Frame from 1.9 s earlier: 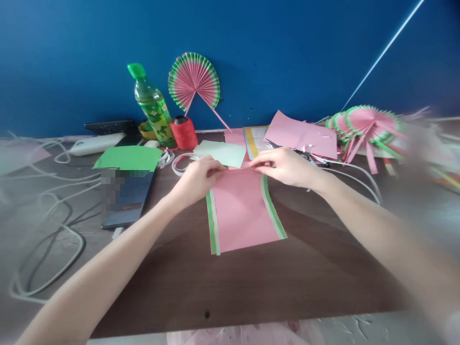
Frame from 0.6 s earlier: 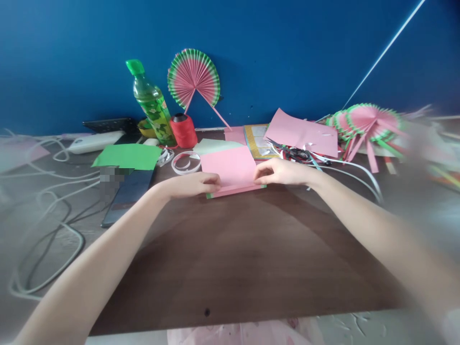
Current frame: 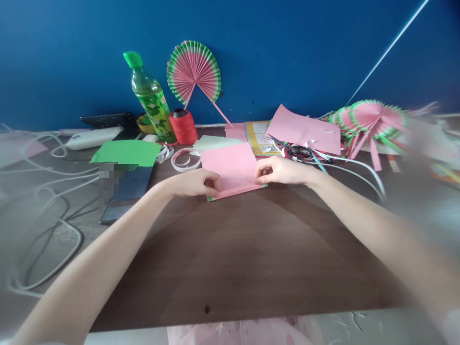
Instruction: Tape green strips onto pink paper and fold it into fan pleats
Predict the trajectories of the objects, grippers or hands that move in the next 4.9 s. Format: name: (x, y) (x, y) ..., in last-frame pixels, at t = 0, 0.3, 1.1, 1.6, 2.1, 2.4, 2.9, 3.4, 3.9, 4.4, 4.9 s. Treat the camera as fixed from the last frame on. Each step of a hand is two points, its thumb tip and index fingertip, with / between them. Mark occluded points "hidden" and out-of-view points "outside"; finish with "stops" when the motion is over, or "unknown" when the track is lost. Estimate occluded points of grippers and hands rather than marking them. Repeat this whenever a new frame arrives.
left hand: (221, 197)/(215, 196) (221, 199)/(214, 196) (222, 200)/(215, 198) (221, 201)/(216, 198) (222, 200)/(226, 192) (221, 200)/(236, 193) (222, 200)/(236, 197) (220, 198)/(234, 199) (219, 200)/(225, 201) (216, 188)/(219, 191) (214, 157)/(216, 155)
right hand: (256, 183)/(259, 183) (256, 185)/(261, 183) (256, 187)/(262, 184) (256, 189)/(264, 185) (258, 189)/(259, 184) (257, 189)/(254, 188) (262, 188)/(244, 194) (265, 188)/(245, 195) (258, 191)/(251, 196) (257, 185)/(248, 188) (263, 157)/(257, 158)

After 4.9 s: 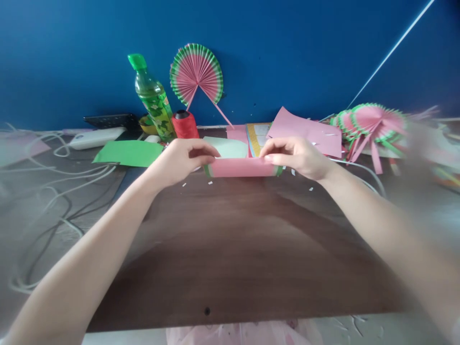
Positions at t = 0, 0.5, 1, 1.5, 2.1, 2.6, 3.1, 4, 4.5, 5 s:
pink paper sheet with green edge strips: (241, 167) (246, 189) (242, 207) (246, 212) (248, 214) stops
left hand: (216, 159)/(217, 157) (218, 166)/(219, 160) (215, 170)/(217, 167) (214, 180)/(216, 180) (211, 181)/(216, 182) (209, 183)/(217, 183) (213, 184)/(222, 185) (224, 191)/(229, 190) (223, 190)/(233, 188) (225, 185)/(230, 187)
right hand: (264, 159)/(259, 160) (260, 158)/(258, 156) (258, 172)/(252, 170) (259, 179)/(257, 180) (262, 179)/(260, 182) (270, 179)/(262, 182) (271, 179)/(263, 184) (268, 176)/(241, 186) (270, 180)/(249, 189) (265, 178)/(255, 180)

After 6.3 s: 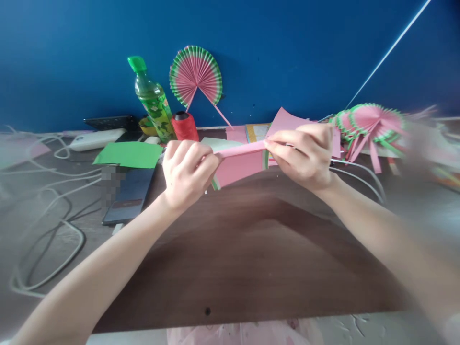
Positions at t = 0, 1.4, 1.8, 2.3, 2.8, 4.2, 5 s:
pink paper sheet with green edge strips: (241, 163) (237, 174) stops
left hand: (220, 159)/(212, 166) (224, 194)/(219, 195) (225, 196)/(221, 196) (225, 195)/(221, 195) (225, 196)/(222, 194) (223, 193)/(235, 197) (227, 195)/(229, 193)
right hand: (271, 149)/(263, 149) (259, 187)/(264, 186) (260, 190)/(265, 187) (259, 191)/(264, 187) (259, 191)/(263, 188) (263, 189)/(246, 194) (257, 191)/(256, 190)

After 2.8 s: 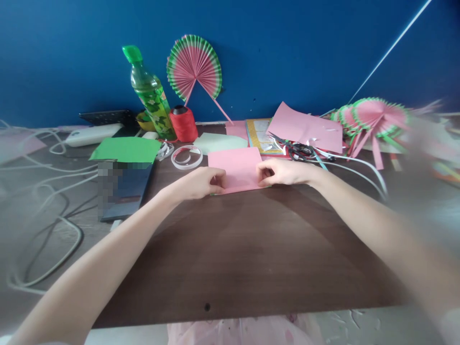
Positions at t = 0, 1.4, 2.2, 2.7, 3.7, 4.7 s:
pink paper sheet with green edge strips: (237, 171) (237, 170) (236, 169) (237, 161) (245, 200) (246, 204)
left hand: (224, 192)/(221, 190) (222, 189)/(234, 193) (226, 191)/(228, 189) (220, 171)/(222, 174) (217, 166)/(219, 165) (212, 179)/(217, 180)
right hand: (258, 187)/(262, 184) (263, 185)/(246, 190) (257, 187)/(255, 186) (255, 177)/(254, 175) (262, 167)/(259, 167) (265, 175)/(259, 178)

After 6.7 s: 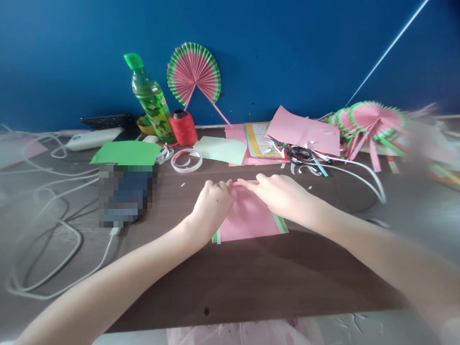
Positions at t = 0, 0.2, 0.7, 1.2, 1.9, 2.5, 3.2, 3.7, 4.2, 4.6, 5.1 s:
pink paper sheet with green edge strips: (247, 210) (247, 210) (247, 210) (247, 209) (240, 195) (239, 150) (240, 168) stops
left hand: (222, 193)/(228, 186) (223, 195)/(229, 186) (223, 196)/(228, 192) (227, 185)/(227, 186) (225, 169)/(232, 166) (224, 170)/(233, 167) (226, 181)/(226, 181) (226, 182)/(228, 183) (225, 182)/(226, 183) (226, 182)/(226, 183) (223, 182)/(233, 182)
right hand: (267, 192)/(243, 182) (262, 190)/(243, 182) (261, 188)/(251, 186) (260, 184)/(256, 191) (251, 170)/(243, 168) (261, 163)/(254, 165) (252, 179)/(255, 182) (255, 181)/(253, 182) (255, 183)/(249, 180) (256, 183)/(242, 184) (258, 182)/(244, 187)

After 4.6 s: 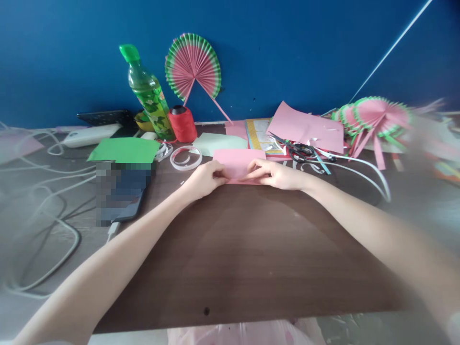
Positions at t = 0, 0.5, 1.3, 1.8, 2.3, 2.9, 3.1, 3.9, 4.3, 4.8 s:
pink paper sheet with green edge strips: (241, 167) (241, 167) (241, 166) (240, 167) (240, 167) (239, 167) (239, 167) (241, 165) (240, 162) (240, 184)
left hand: (226, 180)/(226, 181) (223, 180)/(233, 180) (220, 178)/(228, 179) (220, 182)/(226, 182) (217, 181)/(226, 182) (216, 181)/(227, 185) (216, 181)/(226, 185) (227, 178)/(226, 176) (218, 160)/(221, 156) (218, 153)/(220, 157)
right hand: (257, 181)/(243, 182) (259, 180)/(244, 185) (260, 182)/(246, 185) (261, 182)/(244, 185) (261, 182)/(244, 184) (264, 180)/(247, 182) (264, 180)/(248, 183) (257, 173)/(257, 176) (258, 162)/(253, 161) (260, 159)/(257, 164)

